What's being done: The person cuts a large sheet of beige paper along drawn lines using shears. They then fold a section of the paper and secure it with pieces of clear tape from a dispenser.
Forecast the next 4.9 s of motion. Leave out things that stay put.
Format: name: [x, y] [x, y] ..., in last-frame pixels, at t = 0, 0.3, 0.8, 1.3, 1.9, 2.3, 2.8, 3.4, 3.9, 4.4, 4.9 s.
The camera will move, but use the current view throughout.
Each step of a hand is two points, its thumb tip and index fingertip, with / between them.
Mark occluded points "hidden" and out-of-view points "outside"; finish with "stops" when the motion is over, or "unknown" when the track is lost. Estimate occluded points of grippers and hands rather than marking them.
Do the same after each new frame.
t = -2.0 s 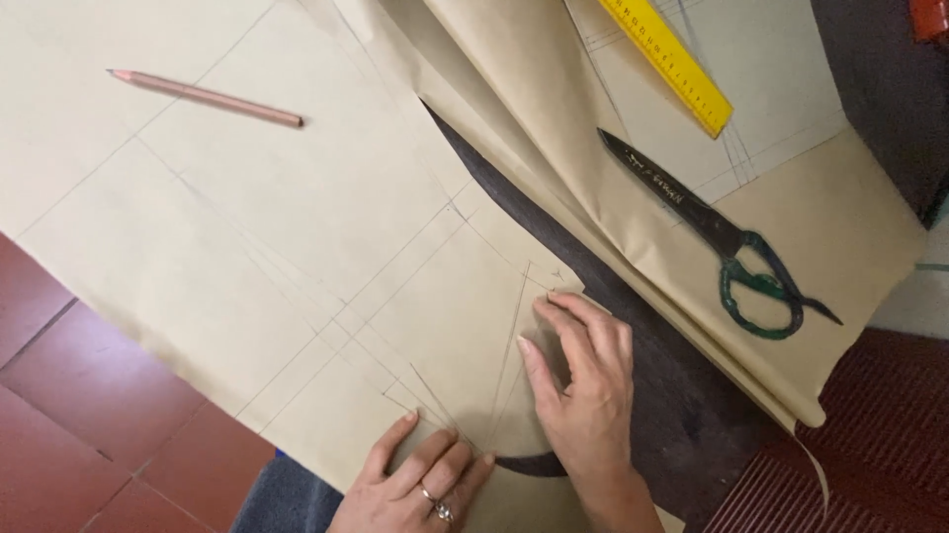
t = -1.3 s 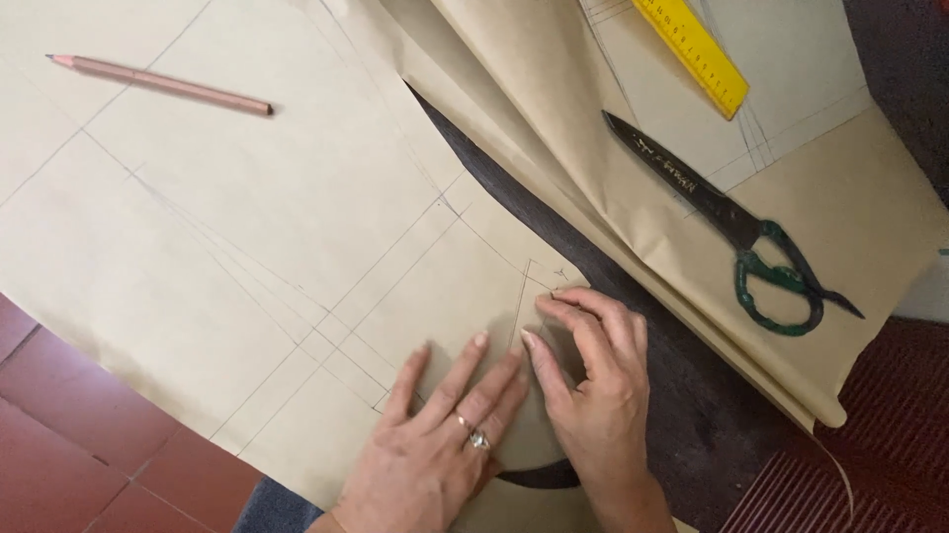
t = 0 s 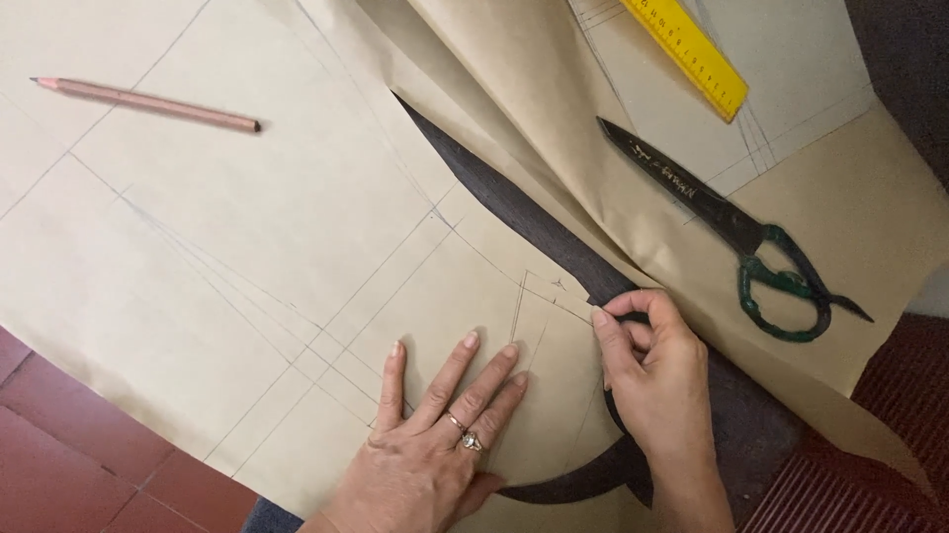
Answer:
right hand: [598, 315]/[609, 323] [599, 314]/[610, 324] [598, 312]/[609, 323] [554, 349]/[546, 322] [527, 355]/[524, 313] [530, 356]/[530, 313] [586, 328]/[597, 306] [604, 319]/[616, 329] [599, 330]/[620, 328] [595, 337]/[627, 328] [605, 331]/[624, 338]

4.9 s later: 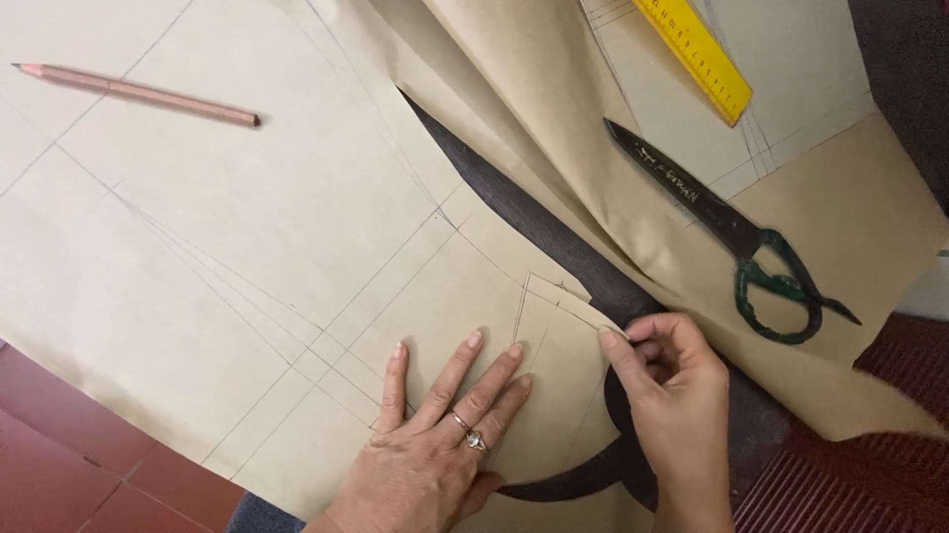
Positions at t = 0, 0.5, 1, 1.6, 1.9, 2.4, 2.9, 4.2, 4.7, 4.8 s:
large beige pattern paper sheet: [308, 269] [310, 269] [309, 269] [316, 269] [304, 279] [302, 269] [302, 269] [212, 216] [251, 232] [279, 242]
left hand: [499, 483]/[531, 383] [496, 486]/[529, 383] [496, 485]/[529, 382] [493, 487]/[528, 385] [489, 497]/[524, 397] [511, 471]/[530, 405] [490, 441]/[519, 409] unknown
right hand: [605, 335]/[624, 342] [607, 331]/[623, 333] [574, 339]/[580, 317] [533, 367]/[519, 324] [530, 380]/[513, 337] [538, 392]/[521, 353] [540, 389]/[525, 348] outside outside outside

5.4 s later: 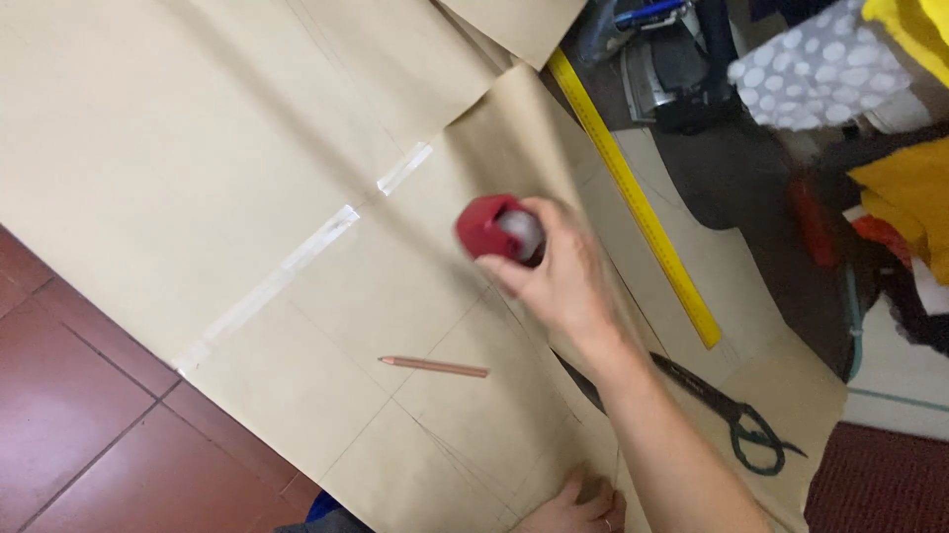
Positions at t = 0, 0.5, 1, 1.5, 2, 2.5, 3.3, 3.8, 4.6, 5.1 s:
red tape dispenser: [498, 232] [664, 297] [613, 301] [609, 308] stops
piece of clear tape: hidden hidden hidden hidden hidden hidden [655, 339] [694, 417] [688, 509] [711, 525]
left hand: [602, 526]/[619, 505] outside/[621, 522] outside/[625, 518] outside/[623, 520] outside/[627, 520] [596, 326]/[630, 277] [604, 322]/[630, 282] [704, 437]/[671, 392] [697, 511]/[684, 504] outside/[611, 531]
right hand: [484, 264]/[520, 205] [651, 315]/[697, 281] [610, 320]/[635, 284] [648, 320]/[641, 322] [653, 314]/[642, 320] [644, 325]/[640, 320] [658, 345]/[659, 343] [711, 421]/[691, 412] [686, 519]/[680, 507] outside/[707, 532]

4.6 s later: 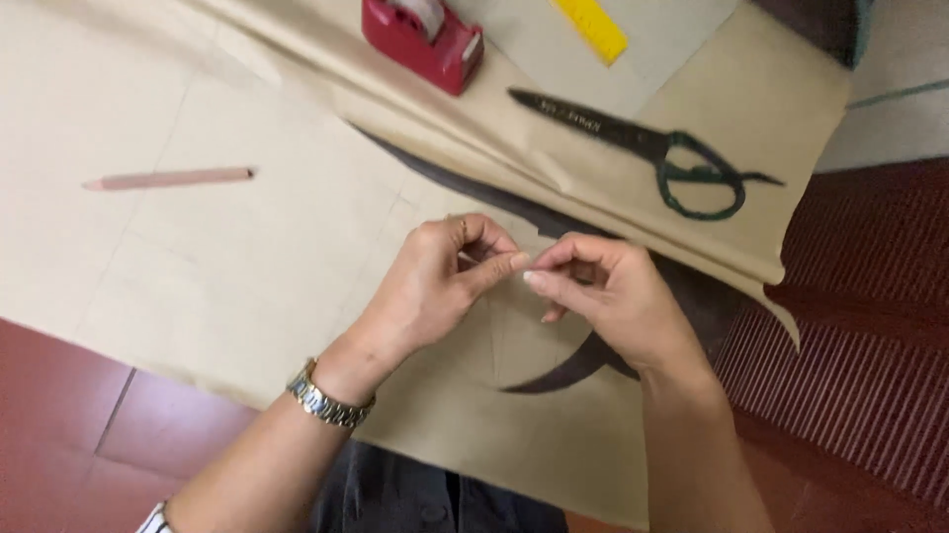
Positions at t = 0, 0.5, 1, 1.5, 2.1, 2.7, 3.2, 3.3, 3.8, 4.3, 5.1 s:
large beige pattern paper sheet: [282, 230] [282, 230] [317, 245] [322, 255] [331, 255] [336, 258] [331, 260] stops
piece of clear tape: [528, 266] [598, 285] [566, 272] [582, 296] [567, 261] [531, 238] [571, 215] [569, 214] [563, 212] [569, 210] [575, 219]
left hand: [527, 262]/[519, 260] [440, 338]/[443, 319] [469, 388]/[480, 357] [455, 425]/[470, 396] [489, 416]/[513, 385] [488, 407]/[511, 380] [504, 385]/[506, 377] [512, 383]/[508, 377] [514, 385]/[513, 292] stops
right hand: [529, 280]/[528, 269] [607, 305]/[598, 297] [563, 307]/[561, 294] [579, 326]/[574, 315] [567, 290]/[561, 282] [529, 275]/[525, 260] [547, 258]/[571, 227] [548, 258]/[572, 226] [546, 258]/[567, 221] [552, 247]/[569, 221] [569, 247]/[577, 227]

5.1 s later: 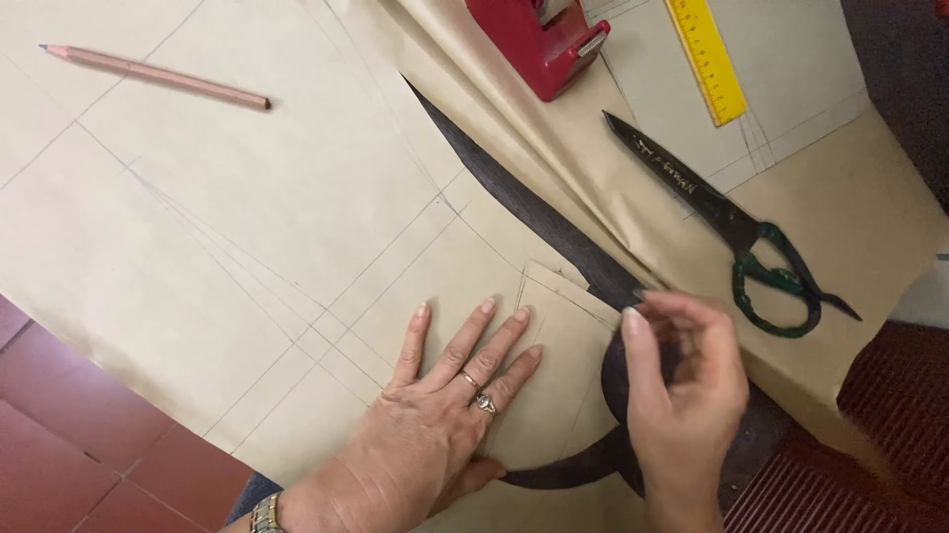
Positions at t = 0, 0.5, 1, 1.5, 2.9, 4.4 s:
piece of clear tape: [647, 290] [579, 283] [573, 278] [529, 305] [520, 303] [529, 297]
left hand: [504, 473]/[542, 348] [503, 471]/[534, 349] [507, 430]/[530, 349] [500, 434]/[528, 359] [505, 449]/[527, 353] [514, 320]/[516, 305]
right hand: [629, 321]/[645, 300] [571, 327]/[566, 312] [571, 322]/[563, 310] [549, 307]/[517, 327] [538, 304]/[509, 323] [539, 303]/[514, 326]

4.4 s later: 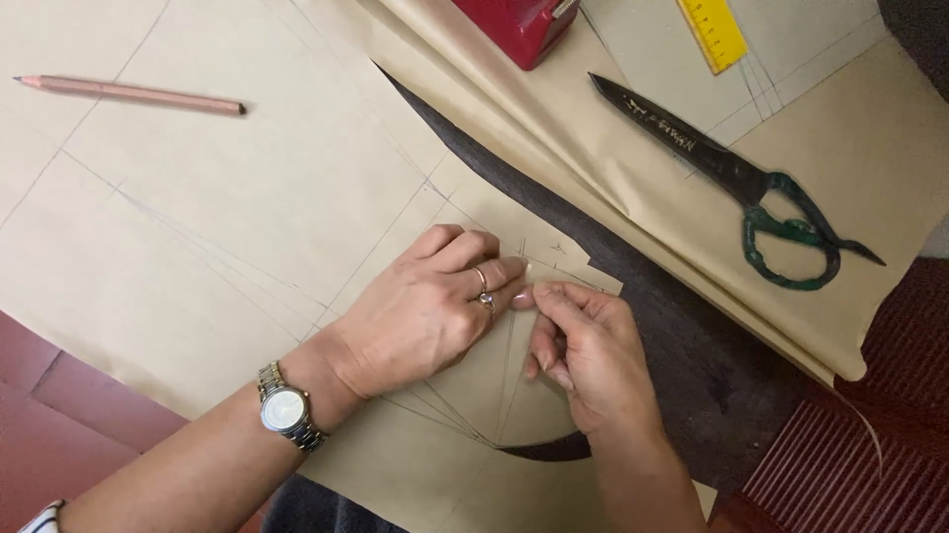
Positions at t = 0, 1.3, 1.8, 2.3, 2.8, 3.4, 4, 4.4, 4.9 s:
large beige pattern paper sheet: [311, 244] [310, 244] [310, 243] [313, 242] [321, 236] [327, 218] stops
red tape dispenser: [519, 24] [519, 24] [519, 24] [519, 24] [519, 24] [519, 24] outside outside outside
piece of clear tape: hidden hidden hidden hidden hidden hidden hidden [625, 85] [683, 97]
left hand: [510, 303]/[512, 287] [512, 301]/[512, 287] [511, 305]/[511, 288] [502, 341]/[528, 290] [509, 328]/[538, 250] [422, 229]/[462, 141] [487, 26]/outside [487, 22]/outside [497, 24]/outside
right hand: [538, 281]/[515, 307] [543, 284]/[518, 313] [542, 284]/[519, 313] [538, 288]/[518, 337] [541, 287]/[518, 341] [700, 45]/[652, 86] outside [637, 95]/[649, 124] [691, 110]/[689, 125]

